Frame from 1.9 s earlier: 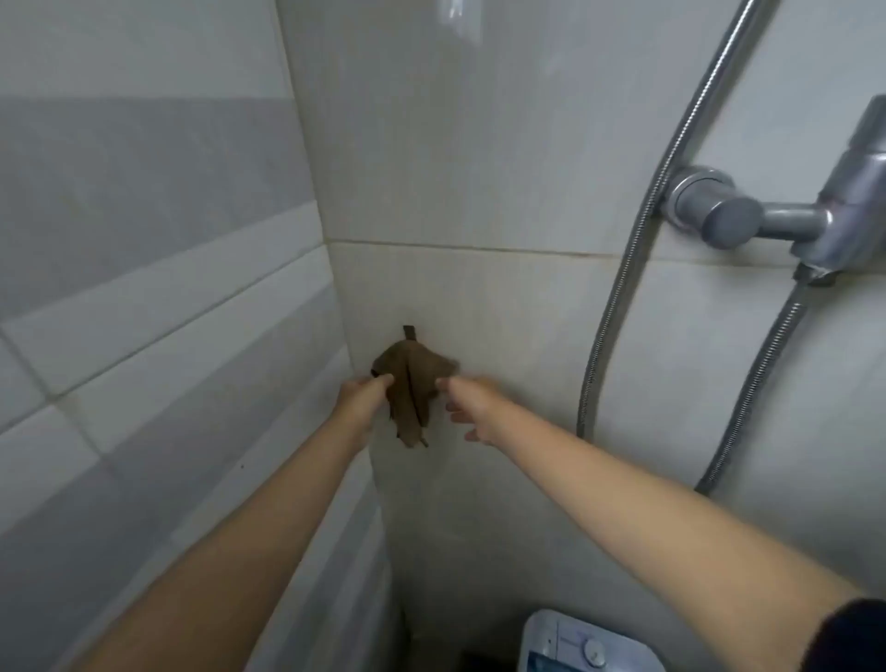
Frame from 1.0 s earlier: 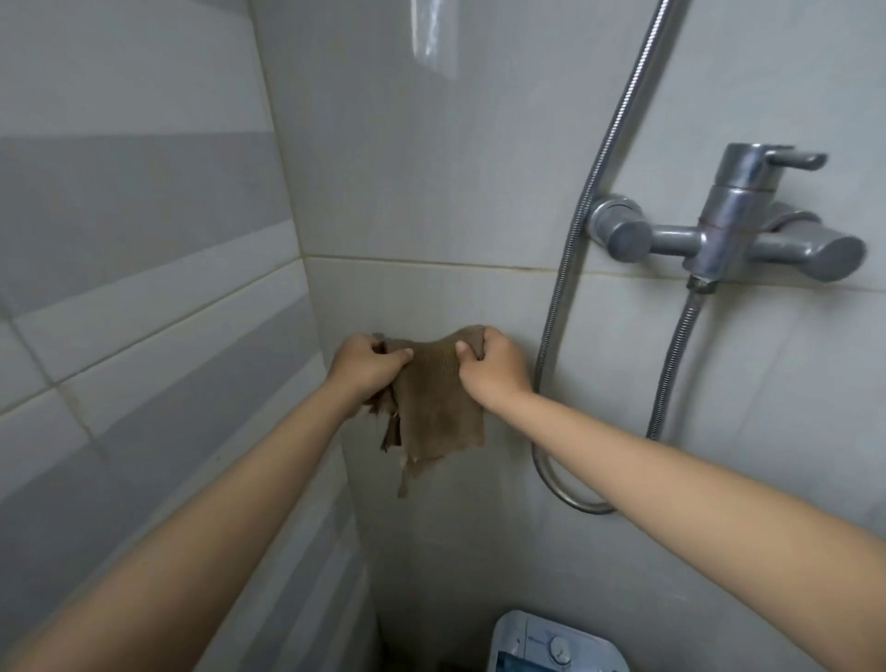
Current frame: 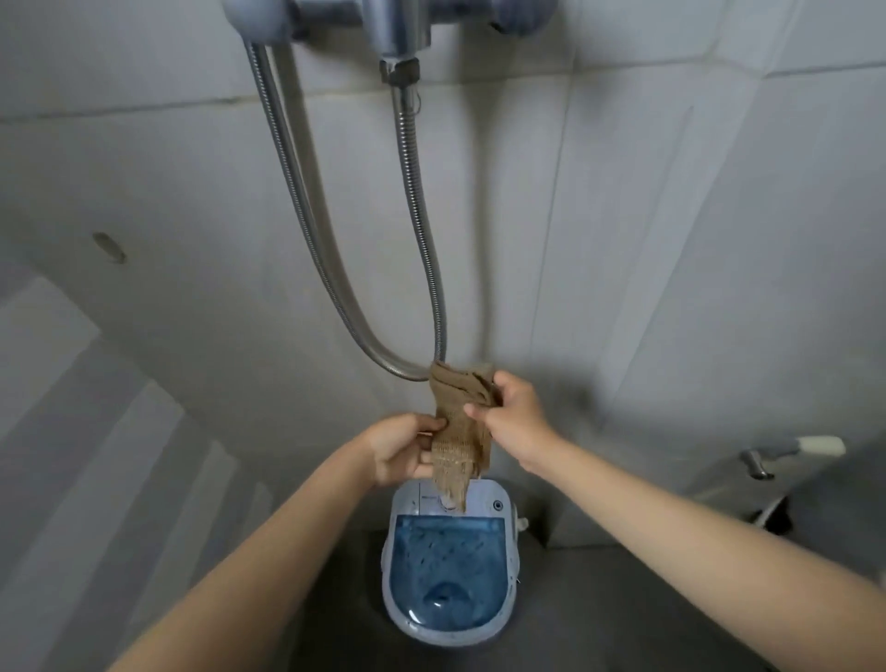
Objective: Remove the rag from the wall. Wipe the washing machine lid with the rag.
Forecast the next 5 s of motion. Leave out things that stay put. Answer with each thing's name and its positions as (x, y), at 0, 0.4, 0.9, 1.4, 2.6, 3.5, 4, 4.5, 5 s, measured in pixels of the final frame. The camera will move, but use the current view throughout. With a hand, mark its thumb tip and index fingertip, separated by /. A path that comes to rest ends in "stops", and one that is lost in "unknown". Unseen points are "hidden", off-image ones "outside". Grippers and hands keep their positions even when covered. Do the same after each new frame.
brown rag: (460, 430) (465, 474) (471, 490) (459, 519) (395, 517) (397, 618) (439, 647) (491, 576) (494, 498)
left hand: (445, 429)/(457, 435) (448, 451)/(470, 462) (467, 486)/(470, 476) (439, 525)/(432, 505) (402, 627)/(390, 537) (403, 630)/(387, 537) (401, 633)/(391, 539) (403, 628)/(389, 538) (409, 636)/(394, 543)
right hand: (463, 408)/(461, 385) (482, 484)/(461, 470) (472, 485)/(469, 474) (454, 515)/(454, 503) (409, 534)/(395, 513) (404, 627)/(382, 608) (460, 647)/(425, 634) (512, 588)/(483, 565) (505, 514)/(488, 483)

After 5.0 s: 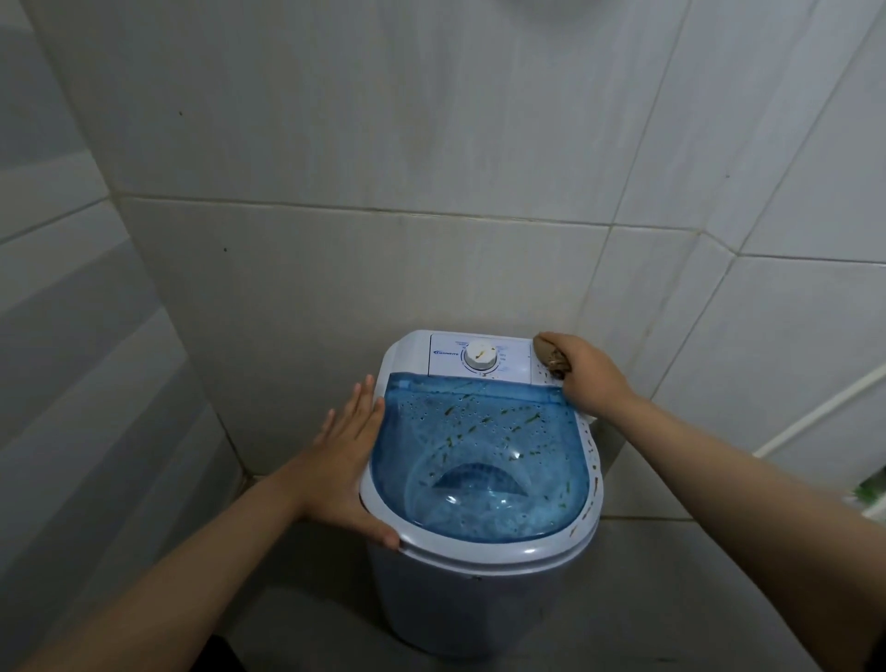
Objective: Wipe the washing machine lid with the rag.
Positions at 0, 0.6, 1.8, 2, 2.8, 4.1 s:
brown rag: (551, 358) (586, 423) (462, 555) (464, 538) (471, 352) (427, 387)
right hand: (569, 381)/(542, 335) (598, 448)/(573, 402) (498, 604)/(506, 539) (474, 536)/(459, 526) (501, 362)/(473, 335) (458, 392)/(410, 365)

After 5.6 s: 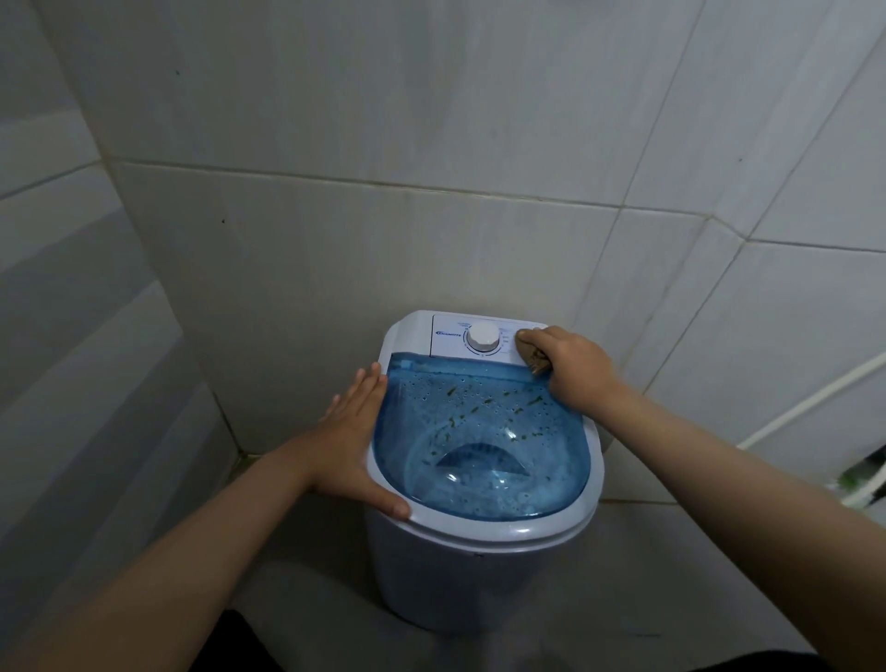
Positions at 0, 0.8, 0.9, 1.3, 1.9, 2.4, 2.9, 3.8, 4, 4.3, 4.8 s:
brown rag: (533, 356) (539, 385) (550, 407) (544, 503) (516, 368) (523, 470) (478, 377) (434, 364) (443, 379) (473, 440) (415, 341)
right hand: (557, 373)/(523, 335) (566, 408)/(524, 362) (582, 429)/(534, 377) (576, 526)/(532, 450) (542, 389)/(518, 368) (559, 492)/(508, 439) (510, 392)/(470, 373) (464, 374)/(421, 351) (473, 391)/(425, 357) (509, 445)/(448, 416) (441, 357)/(404, 329)

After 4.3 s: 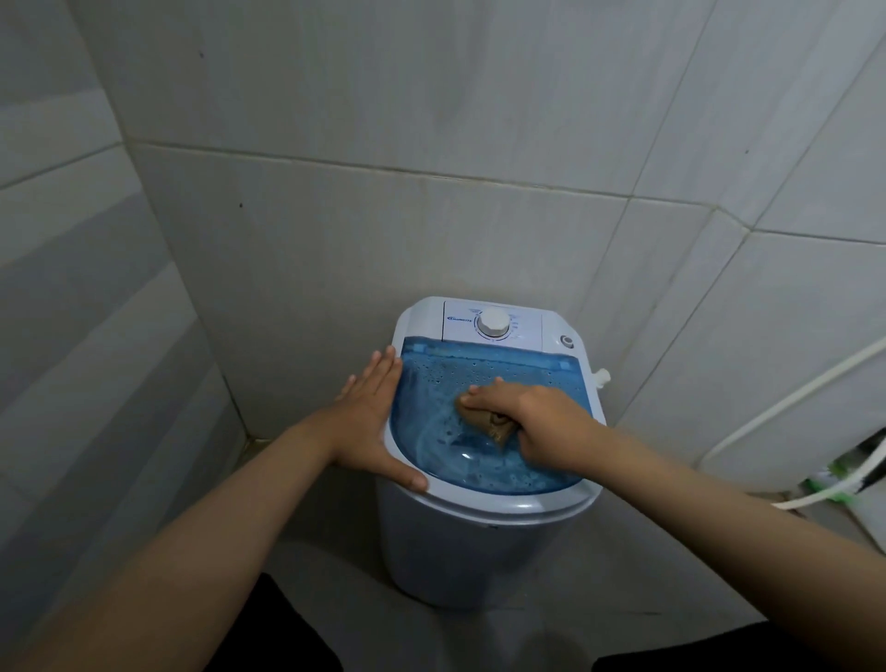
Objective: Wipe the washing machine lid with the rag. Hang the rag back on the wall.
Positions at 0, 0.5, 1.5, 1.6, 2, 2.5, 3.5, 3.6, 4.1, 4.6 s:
brown rag: (486, 418) (429, 324) (503, 446) (499, 443) (482, 444) (472, 431) (472, 474) (495, 483) (572, 430) (551, 359)
left hand: (428, 484)/(402, 353) (431, 486)/(408, 351) (429, 485)/(402, 353) (429, 484)/(402, 352) (430, 483)/(403, 352) (428, 484)/(403, 352) (428, 486)/(403, 353) (429, 486)/(404, 353) (433, 486)/(407, 351) (547, 351)/(536, 340)
right hand: (520, 424)/(462, 395) (454, 340)/(418, 313) (515, 438)/(476, 433) (519, 439)/(478, 434) (505, 437)/(461, 429) (488, 430)/(491, 426) (502, 467)/(447, 445) (521, 475)/(464, 453) (605, 433)/(551, 416) (551, 340)/(562, 326)

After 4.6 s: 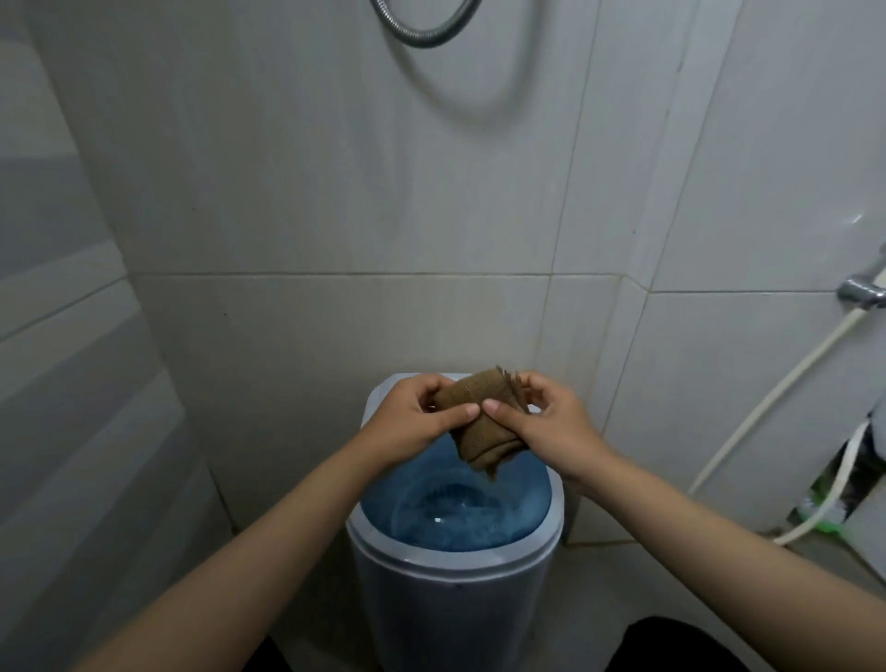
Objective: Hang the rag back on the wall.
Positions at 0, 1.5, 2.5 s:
brown rag: (485, 417) outside outside
left hand: (479, 411)/(472, 402) outside outside
right hand: (483, 402)/(491, 388) outside outside

